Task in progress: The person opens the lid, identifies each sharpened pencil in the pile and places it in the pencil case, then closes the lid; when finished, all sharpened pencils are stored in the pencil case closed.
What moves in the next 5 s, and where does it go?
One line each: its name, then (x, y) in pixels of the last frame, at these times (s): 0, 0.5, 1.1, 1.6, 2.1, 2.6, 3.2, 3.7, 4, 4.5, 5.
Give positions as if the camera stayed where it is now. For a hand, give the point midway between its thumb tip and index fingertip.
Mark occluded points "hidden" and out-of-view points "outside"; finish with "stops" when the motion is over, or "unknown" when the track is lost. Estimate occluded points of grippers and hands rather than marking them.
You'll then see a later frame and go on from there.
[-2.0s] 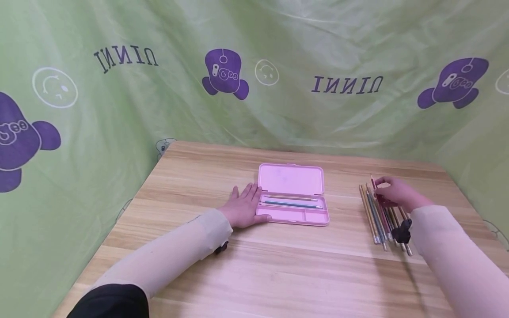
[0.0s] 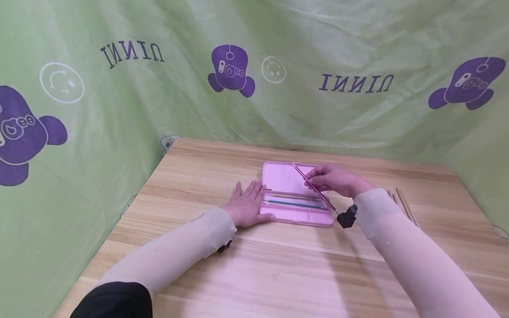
red pencil: (314, 187) (306, 195) (300, 199) stops
right hand: (308, 182) (299, 194) (293, 197) (295, 197) (320, 192) (357, 179) (376, 190) (383, 194) (382, 196) (379, 200) (380, 203)

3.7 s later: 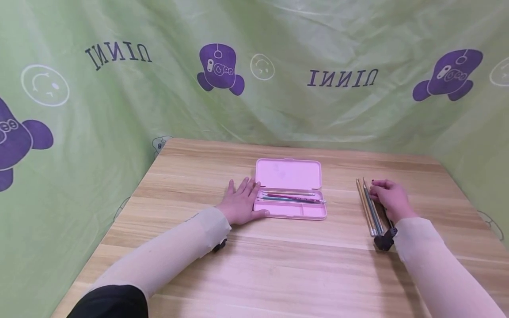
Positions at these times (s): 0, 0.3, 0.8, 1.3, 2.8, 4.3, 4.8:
light blue pencil: (373, 212) (373, 212) (372, 214) (370, 214) (347, 201) (289, 188) (289, 196)
right hand: (372, 186) (372, 188) (369, 192) (371, 195) (339, 186) (277, 188) (298, 183)

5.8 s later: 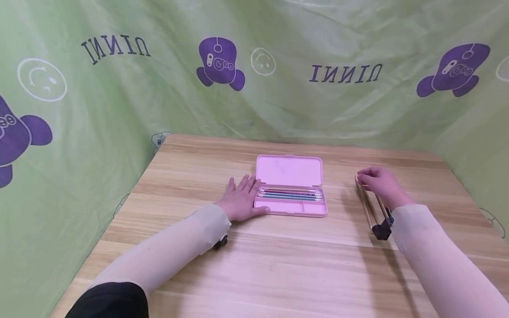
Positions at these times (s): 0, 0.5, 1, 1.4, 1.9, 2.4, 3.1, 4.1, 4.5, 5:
yellow pencil: (364, 205) (364, 205) (356, 200) (356, 200) (352, 192) (334, 180) (304, 174) (291, 193) stops
right hand: (360, 175) (362, 186) (356, 191) (356, 196) (349, 183) (329, 170) (296, 166) (283, 188) (302, 187) (327, 196)

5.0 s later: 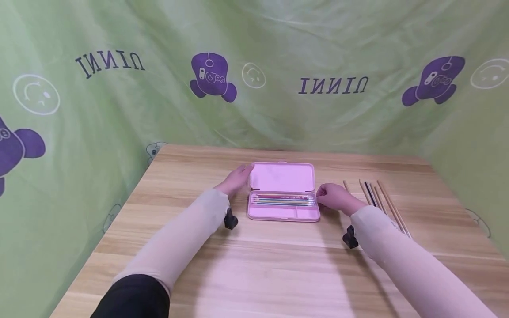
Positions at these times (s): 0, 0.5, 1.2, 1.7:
left hand: (250, 165) (256, 163) (254, 189) (260, 197)
right hand: (318, 202) (315, 200) (315, 185) (312, 192)

